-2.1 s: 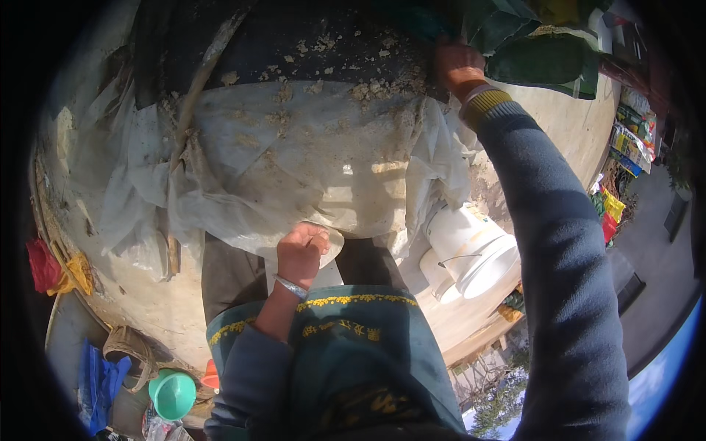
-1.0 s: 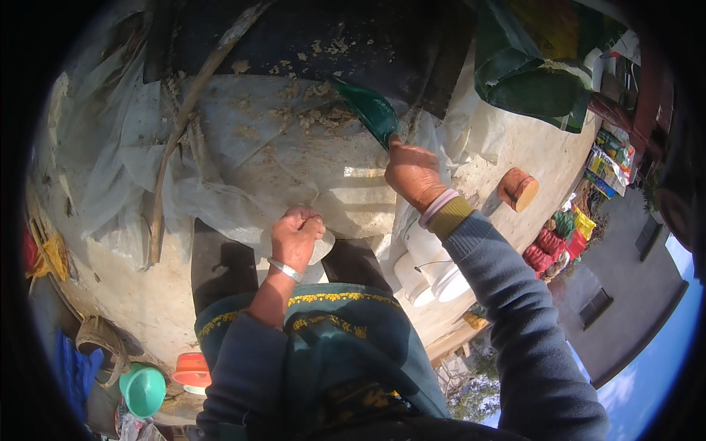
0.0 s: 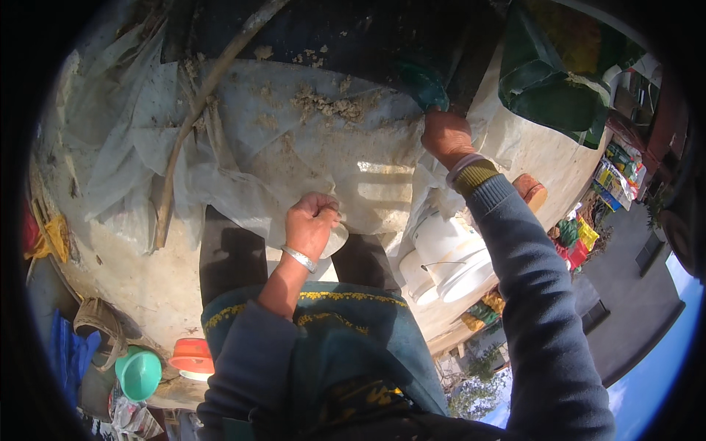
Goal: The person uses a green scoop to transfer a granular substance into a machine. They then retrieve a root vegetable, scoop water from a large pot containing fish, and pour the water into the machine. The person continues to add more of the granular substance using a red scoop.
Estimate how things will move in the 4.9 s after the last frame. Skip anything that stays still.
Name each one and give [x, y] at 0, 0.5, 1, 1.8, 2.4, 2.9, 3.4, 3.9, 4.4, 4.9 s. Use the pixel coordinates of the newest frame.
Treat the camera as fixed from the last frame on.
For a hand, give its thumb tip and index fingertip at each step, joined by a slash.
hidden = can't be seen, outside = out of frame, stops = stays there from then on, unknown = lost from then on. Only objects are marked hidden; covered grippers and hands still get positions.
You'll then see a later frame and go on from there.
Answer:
green plastic scoop: [421, 84] [416, 116] [375, 72] [352, 113] [334, 123] [335, 124] [281, 131] [301, 119] [236, 68] [304, 94]
long curved wooden stick: [193, 114] [193, 114] [193, 114] [199, 101] [139, 37] [146, 66] stops
translucent white plastic sheet: [314, 149] [309, 154] [290, 148] [253, 161] [253, 161] [240, 151] [235, 179] [234, 160] [243, 160] [232, 167]
left hand: [332, 205]/[334, 202] [338, 206]/[340, 205] [340, 204]/[339, 203] [186, 134]/[177, 132] [88, 120]/[77, 117] [130, 115]/[114, 114] [143, 158]/[140, 154] [131, 171]/[132, 157] [80, 169]/[91, 158] [112, 237]/[118, 243]
right hand: [435, 124]/[434, 114] [428, 161]/[426, 152] [399, 113]/[401, 100] [345, 177]/[376, 153] [328, 190]/[355, 166] [327, 192]/[353, 168] [324, 196]/[337, 156] [330, 188]/[347, 152] [269, 118]/[283, 74] [348, 152]/[361, 107]

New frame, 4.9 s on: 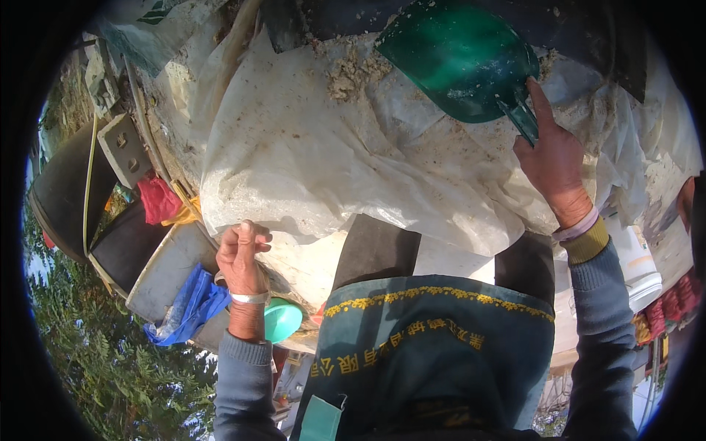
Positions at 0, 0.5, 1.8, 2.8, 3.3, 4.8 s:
green plastic scoop: [461, 63] [478, 95] [366, 44] [536, 105] [555, 114] [449, 85]
translucent white plastic sheet: [386, 154] [405, 174] [383, 176] [433, 152] [451, 191] [398, 185]
left hand: [246, 226]/[256, 230] [273, 163]/[281, 147] [227, 205]/[220, 203] [430, 189]/[411, 198] [383, 307]/[370, 284] [319, 338]/[313, 315]
right hand: [527, 137]/[535, 78] [525, 183]/[545, 134] [424, 65]/[421, 26] [580, 159]/[582, 113] [595, 167]/[597, 125] [514, 147]/[514, 137]

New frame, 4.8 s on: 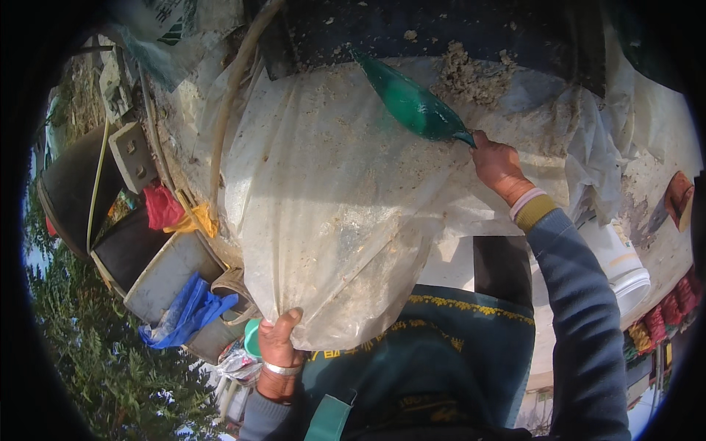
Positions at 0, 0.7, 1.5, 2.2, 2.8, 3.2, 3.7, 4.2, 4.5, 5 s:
green plastic scoop: [413, 104] [471, 109] [565, 118] [556, 127] [534, 112] [503, 104] [461, 80] [419, 57] [374, 40] [330, 36]
translucent white plastic sheet: [364, 187] [390, 169] [416, 162] [405, 163] [409, 173] [407, 172] [390, 170] stops
left hand: [293, 314]/[291, 296] [383, 313]/[379, 304] [463, 253]/[460, 238] [489, 219]/[492, 206] [504, 241]/[508, 238] [503, 244]/[506, 239] [502, 289]/[507, 266] [497, 281]/[499, 261] [500, 270]/[499, 256] [504, 268]/[501, 251]
right hand: [472, 154]/[473, 145] [541, 174]/[544, 161] [598, 163]/[605, 151] [586, 171]/[594, 160] [568, 156]/[574, 143] [534, 150]/[541, 138] [501, 123]/[509, 110] [465, 94]/[475, 81] [427, 63]/[434, 45] [377, 32]/[380, 19]

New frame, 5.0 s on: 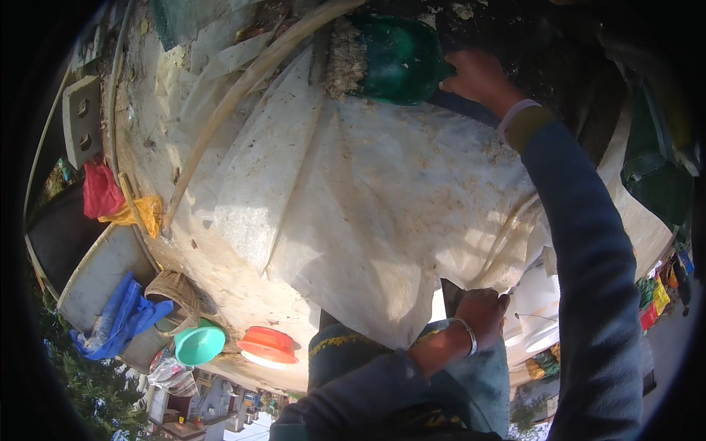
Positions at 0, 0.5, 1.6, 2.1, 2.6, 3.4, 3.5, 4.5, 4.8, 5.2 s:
green plastic scoop: [389, 60] [394, 78] [560, 371] [539, 346] [544, 244] [417, 24] [406, 24] [442, 153] [523, 255] [553, 368]
left hand: [501, 319]/[499, 307] [489, 317]/[490, 302] [470, 298]/[470, 284] [486, 300]/[481, 285] [496, 297]/[494, 281] [508, 292]/[505, 274] [508, 292]/[506, 274] [489, 301]/[489, 286] [485, 300]/[482, 285] [487, 290]/[485, 277]
right hand: [443, 81]/[449, 68] [444, 115]/[453, 94] [533, 393]/[535, 394] [515, 372]/[519, 367] [549, 310]/[548, 312] [481, 35]/[492, 40] [470, 31]/[481, 38] [485, 192]/[488, 197] [534, 304]/[531, 311] [536, 395]/[529, 398]

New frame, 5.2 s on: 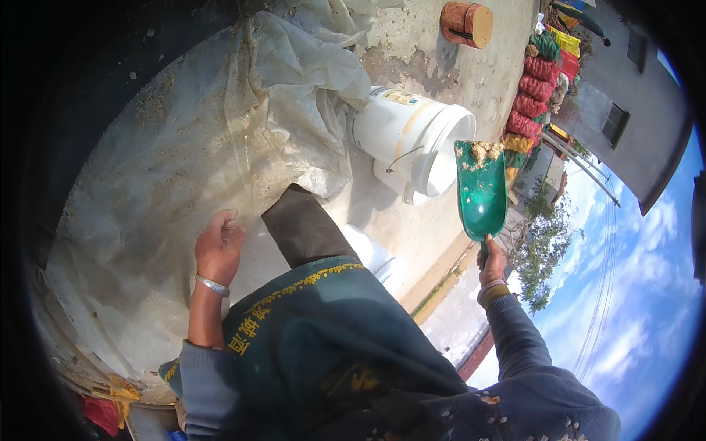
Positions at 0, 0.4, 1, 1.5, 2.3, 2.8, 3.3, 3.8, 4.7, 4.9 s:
green plastic scoop: [482, 191] [452, 174] [464, 148] [236, 160] [210, 156] [196, 152] [196, 143] [198, 131] [140, 152] [130, 157]
translucent white plastic sheet: [182, 176] [182, 176] [182, 176] [182, 176] [160, 230] [156, 236] [159, 241] [162, 241] [165, 248] [163, 247]
left hand: [244, 228]/[237, 215] [254, 228]/[242, 216] [259, 230]/[249, 216] [259, 250]/[237, 227] [260, 225]/[262, 215] [260, 226]/[264, 219] [263, 225]/[265, 219] [264, 224]/[267, 218] stops
right hand: [489, 235]/[484, 243] [453, 218]/[457, 213] [453, 220]/[454, 224] [298, 194]/[300, 198] [259, 177]/[265, 188] [243, 181]/[246, 185] [249, 160]/[254, 166] [257, 130]/[259, 132] [170, 109]/[178, 103] [151, 111]/[161, 101]

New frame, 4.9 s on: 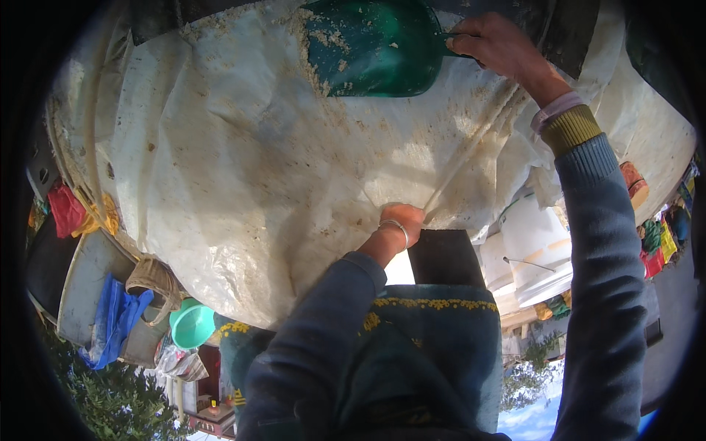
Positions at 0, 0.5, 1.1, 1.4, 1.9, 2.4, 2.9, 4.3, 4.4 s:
green plastic scoop: [372, 49] [344, 46] [353, 104] [361, 115] [339, 102] [346, 100] [288, 6] outside [229, 6]
translucent white plastic sheet: [292, 154] [295, 163] [292, 175] [293, 183] [298, 181] [294, 165] [300, 135] stops
left hand: [410, 225]/[415, 222] [416, 227]/[420, 225] [420, 230]/[425, 228] [420, 228]/[424, 226] [418, 228]/[423, 226] [425, 248]/[428, 241] [421, 293]/[421, 274] [413, 309]/[419, 291] [404, 305]/[406, 289]
right hand: [450, 43]/[456, 44] [410, 20]/[432, 11] [401, 71]/[412, 56] [427, 91]/[445, 78] [393, 95]/[414, 85] [419, 101]/[444, 98] outside [279, 8]/outside [269, 24]/[302, 9]

